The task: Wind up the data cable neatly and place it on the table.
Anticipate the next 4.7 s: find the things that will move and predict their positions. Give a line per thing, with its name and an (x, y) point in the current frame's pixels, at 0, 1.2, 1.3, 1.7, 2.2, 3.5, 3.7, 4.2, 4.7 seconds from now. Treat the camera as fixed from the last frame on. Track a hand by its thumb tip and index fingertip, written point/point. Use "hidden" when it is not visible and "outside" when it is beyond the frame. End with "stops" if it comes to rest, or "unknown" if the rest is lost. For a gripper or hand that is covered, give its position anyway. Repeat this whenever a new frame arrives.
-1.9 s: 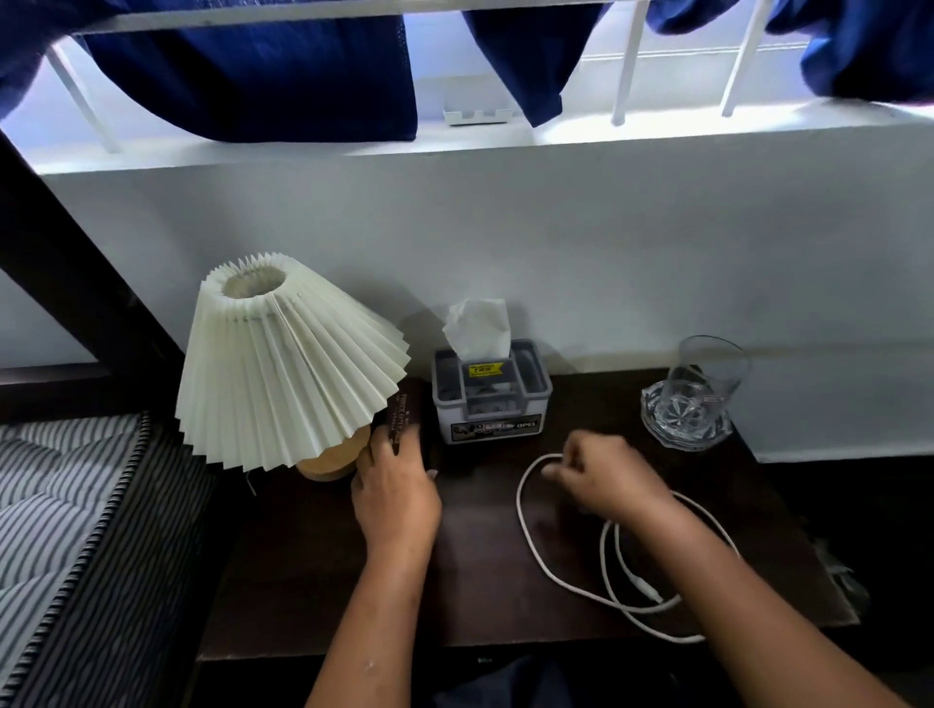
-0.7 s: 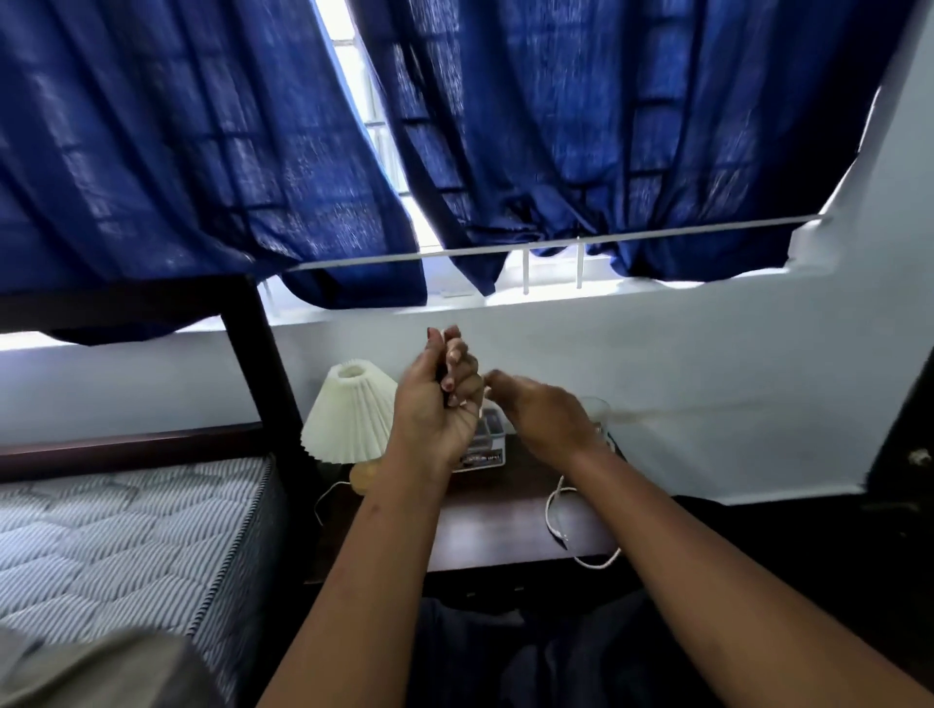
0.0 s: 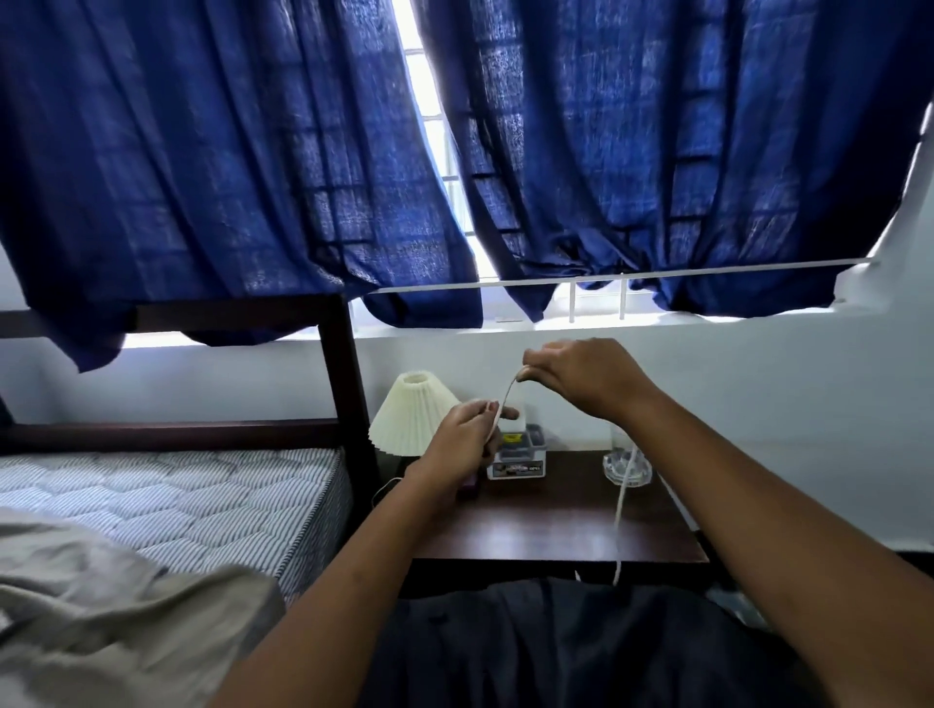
white data cable: (511, 387) (471, 457) (473, 460) (504, 475) (428, 449) (448, 452) (432, 448) (487, 462) (486, 463)
left hand: (492, 407)/(517, 419) (481, 462)/(484, 444) (487, 468)/(484, 452) (496, 447)/(523, 464) (433, 441)/(441, 444) (440, 426)/(455, 424) (432, 437)/(439, 430) (487, 446)/(507, 463) (476, 435)/(479, 454)
right hand: (517, 373)/(535, 369) (483, 485)/(486, 490) (492, 472)/(493, 475) (513, 455)/(510, 453) (457, 486)/(467, 491) (475, 483)/(487, 491) (460, 488)/(474, 494) (496, 446)/(489, 445) (489, 444)/(480, 441)

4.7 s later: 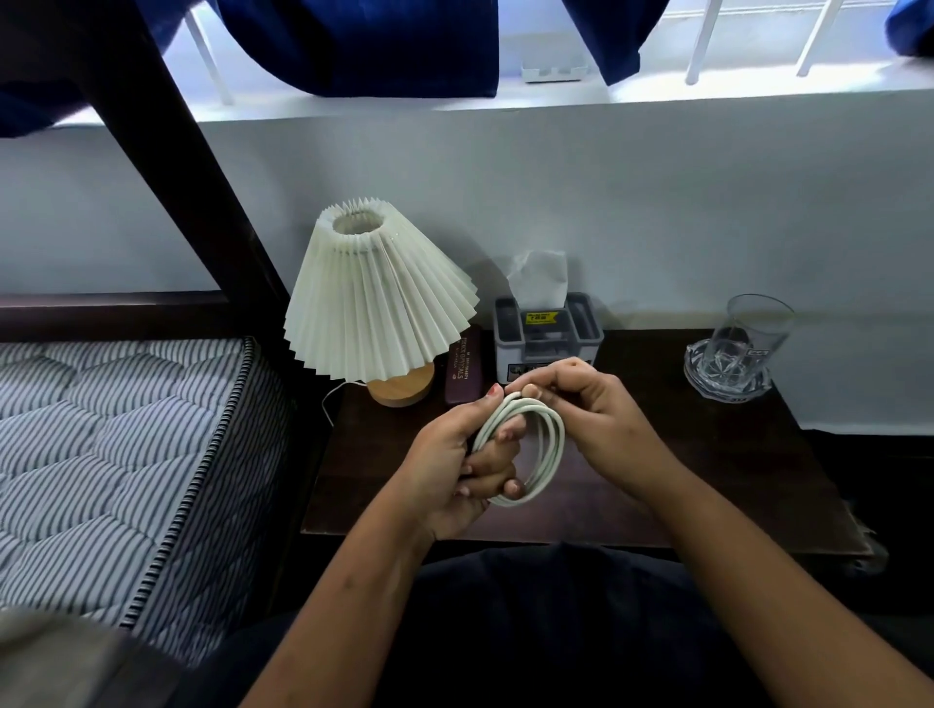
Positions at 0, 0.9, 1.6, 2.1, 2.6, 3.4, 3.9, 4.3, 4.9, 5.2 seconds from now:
white data cable: (521, 447) (511, 415) (500, 426) (512, 430) (540, 431) (507, 407) (537, 400) (526, 397) (524, 387) (521, 390)
left hand: (500, 384)/(510, 442) (481, 361)/(508, 418) (471, 356)/(494, 400) (498, 365)/(517, 412) (533, 389)/(536, 417) (489, 368)/(509, 388) (553, 421)/(533, 394) (529, 412)/(524, 395) (494, 369)/(517, 385) (488, 372)/(514, 388)
right hand: (524, 392)/(506, 388) (514, 419)/(498, 406) (501, 444)/(482, 419) (527, 381)/(510, 389) (591, 339)/(600, 333) (515, 408)/(504, 375) (540, 384)/(537, 357) (543, 392)/(534, 371) stops

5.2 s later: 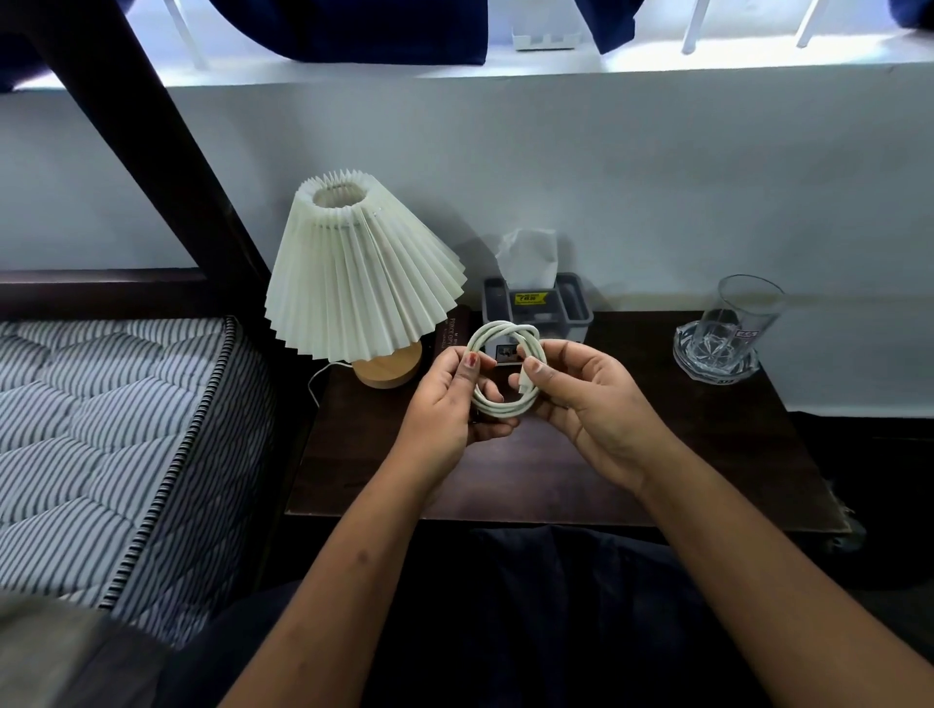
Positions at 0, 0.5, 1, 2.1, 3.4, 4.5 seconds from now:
white data cable: (506, 369) (501, 383) (508, 373) (583, 353) (619, 342) (620, 340)
left hand: (473, 351)/(500, 367) (482, 358)/(502, 381) (479, 352)/(496, 372) (551, 355)/(563, 336) (616, 365)/(605, 355) (698, 401)/(686, 347)
right hand: (527, 365)/(516, 349) (517, 393)/(495, 385) (526, 358)/(511, 381) (596, 365)/(588, 355) (639, 380)/(635, 334) (703, 373)/(756, 341)

